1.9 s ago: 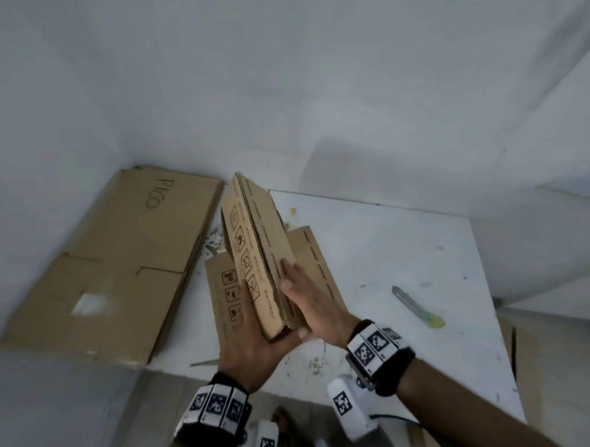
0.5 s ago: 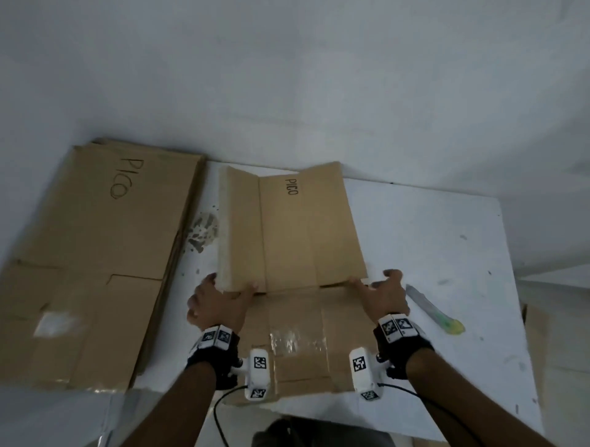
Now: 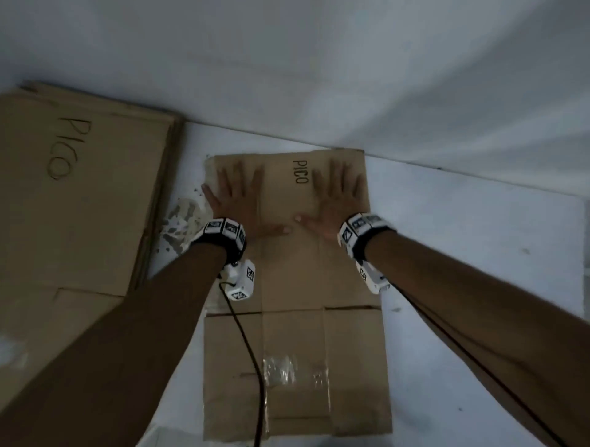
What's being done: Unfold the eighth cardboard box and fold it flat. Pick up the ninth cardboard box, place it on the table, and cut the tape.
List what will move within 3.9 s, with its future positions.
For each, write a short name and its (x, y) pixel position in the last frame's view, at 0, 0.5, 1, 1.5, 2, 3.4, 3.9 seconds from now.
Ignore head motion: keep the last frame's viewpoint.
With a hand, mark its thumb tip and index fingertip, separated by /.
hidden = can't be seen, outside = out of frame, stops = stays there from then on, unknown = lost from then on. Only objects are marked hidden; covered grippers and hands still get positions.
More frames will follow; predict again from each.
cardboard box with small PICO print: (295, 295) (294, 294) (291, 296) (275, 305) (32, 279) (51, 255) (45, 257)
left hand: (290, 227)/(256, 167) (288, 299)/(261, 249) (261, 401)/(198, 361) (163, 432)/(144, 422) outside (21, 357)/outside outside
right hand: (294, 216)/(317, 170) (307, 317)/(322, 263) (328, 333)/(378, 294) (328, 309)/(366, 295) (58, 277)/(111, 221) (14, 368)/(66, 304) outside

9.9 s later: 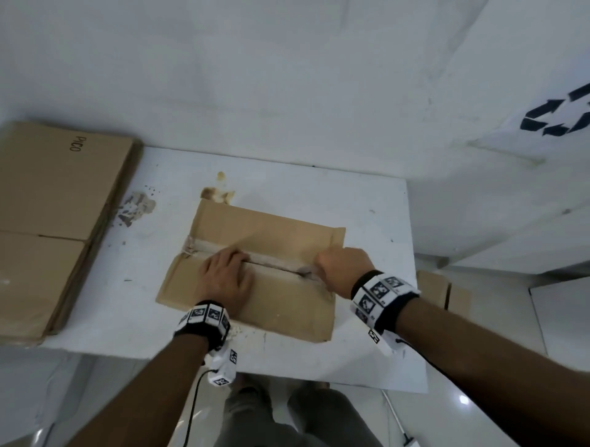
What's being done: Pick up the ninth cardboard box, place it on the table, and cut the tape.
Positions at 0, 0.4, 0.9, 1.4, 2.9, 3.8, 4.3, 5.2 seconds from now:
cardboard box with Teh Semesta print inside: (258, 269) (262, 270) (265, 269) (264, 269) (260, 279) (250, 296) (207, 281) (184, 276)
green and yellow utility knife: (313, 271) (351, 274) (366, 306) (385, 297) (304, 235) (264, 242) (294, 218) (294, 253)
left hand: (249, 272)/(247, 262) (296, 286)/(286, 278) (297, 279)/(284, 275) (310, 275)/(298, 248) (256, 322)/(200, 328) (239, 301)/(204, 246) (198, 279)/(208, 232) (221, 260)/(204, 244)
right hand: (323, 263)/(327, 268) (353, 268)/(356, 274) (369, 297)/(371, 308) (389, 300)/(385, 306) (310, 240)/(318, 240) (267, 237)/(265, 231) (304, 220)/(311, 233) (300, 250)/(301, 265)

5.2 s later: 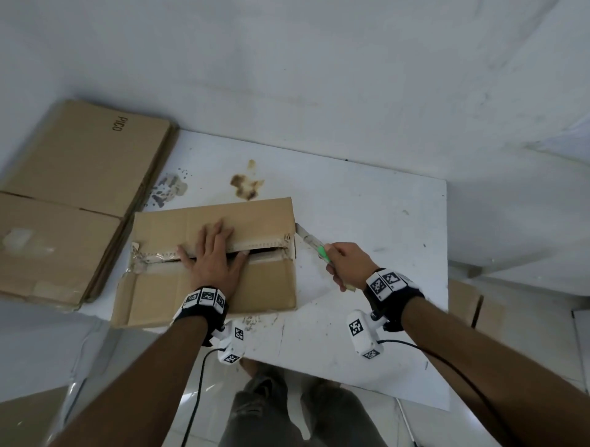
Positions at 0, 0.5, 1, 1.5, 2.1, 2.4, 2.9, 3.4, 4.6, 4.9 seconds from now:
cardboard box with Teh Semesta print inside: (210, 261) (209, 260) (208, 256) (205, 242) (208, 259) (210, 257) (216, 257) (213, 239) (237, 237) (230, 247)
green and yellow utility knife: (321, 250) (320, 249) (320, 251) (283, 224) (308, 259) (323, 272) (337, 261) (290, 233) (347, 254) (344, 267)
left hand: (246, 249)/(232, 231) (245, 247)/(230, 229) (234, 238)/(221, 222) (197, 219)/(188, 204) (238, 247)/(226, 229) (241, 244)/(229, 225) (270, 248)/(253, 252) (221, 218)/(214, 230) (259, 286)/(261, 289) (236, 311)/(212, 292)
right hand: (328, 246)/(327, 263) (328, 245)/(335, 268) (324, 242)/(327, 263) (286, 211)/(293, 236) (308, 254)/(314, 274) (326, 263)/(340, 282) (336, 264)/(337, 264) (287, 239)/(292, 230) (345, 274)/(347, 247) (325, 276)/(322, 283)

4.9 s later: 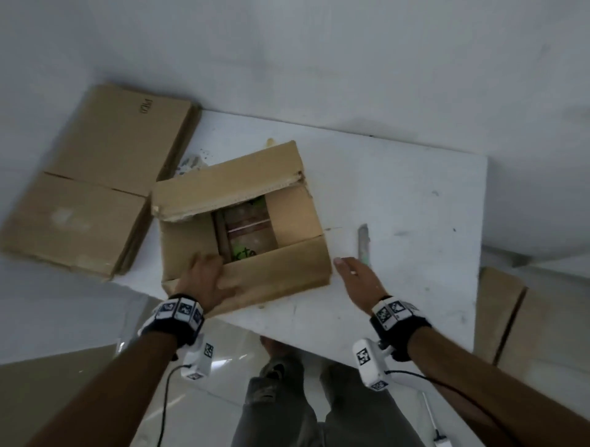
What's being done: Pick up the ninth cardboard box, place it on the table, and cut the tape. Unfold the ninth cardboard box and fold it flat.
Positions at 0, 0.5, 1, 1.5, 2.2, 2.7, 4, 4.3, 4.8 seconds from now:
cardboard box with Teh Semesta print inside: (242, 228) (259, 161) (233, 157) (156, 164) (183, 161) (176, 164) (205, 175) (226, 177) (179, 163)
left hand: (246, 290)/(224, 270) (233, 182)/(236, 176) (184, 156)/(197, 157) (141, 180)/(166, 207) (157, 194)/(159, 179) (122, 198)/(135, 203) (187, 156)/(174, 142) (188, 159)/(183, 148) (119, 122)/(163, 143)
right hand: (335, 259)/(333, 266) (251, 213)/(292, 196) (262, 170)/(320, 149) (145, 153)/(174, 156) (188, 198)/(208, 178) (178, 193)/(203, 193) (206, 219)/(253, 158) (248, 232)/(275, 159) (197, 195)/(223, 142)

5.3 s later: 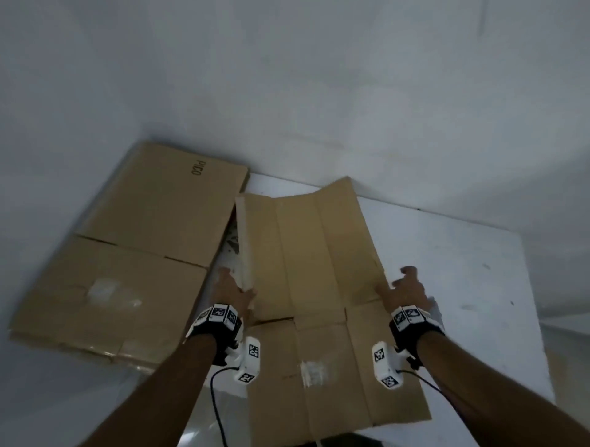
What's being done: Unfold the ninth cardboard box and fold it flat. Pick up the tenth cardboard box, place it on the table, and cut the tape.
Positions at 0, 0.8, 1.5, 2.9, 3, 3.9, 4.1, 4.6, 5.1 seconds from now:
cardboard box with Teh Semesta print inside: (321, 313) (305, 313) (305, 314) (188, 270) (186, 272) (162, 246) (162, 246) hidden hidden
left hand: (258, 291)/(231, 272) (304, 259)/(284, 209) (324, 409)/(283, 336) (116, 312)/(96, 269) (109, 311)/(97, 271) (187, 329)/(195, 315) (345, 422)/(342, 411) outside (517, 440)/(483, 395)
right hand: (372, 284)/(396, 275) (315, 241)/(328, 204) (332, 387)/(350, 351) (151, 240)/(170, 197) (146, 239)/(166, 194) (252, 328)/(265, 322) (399, 440)/(404, 440) outside outside

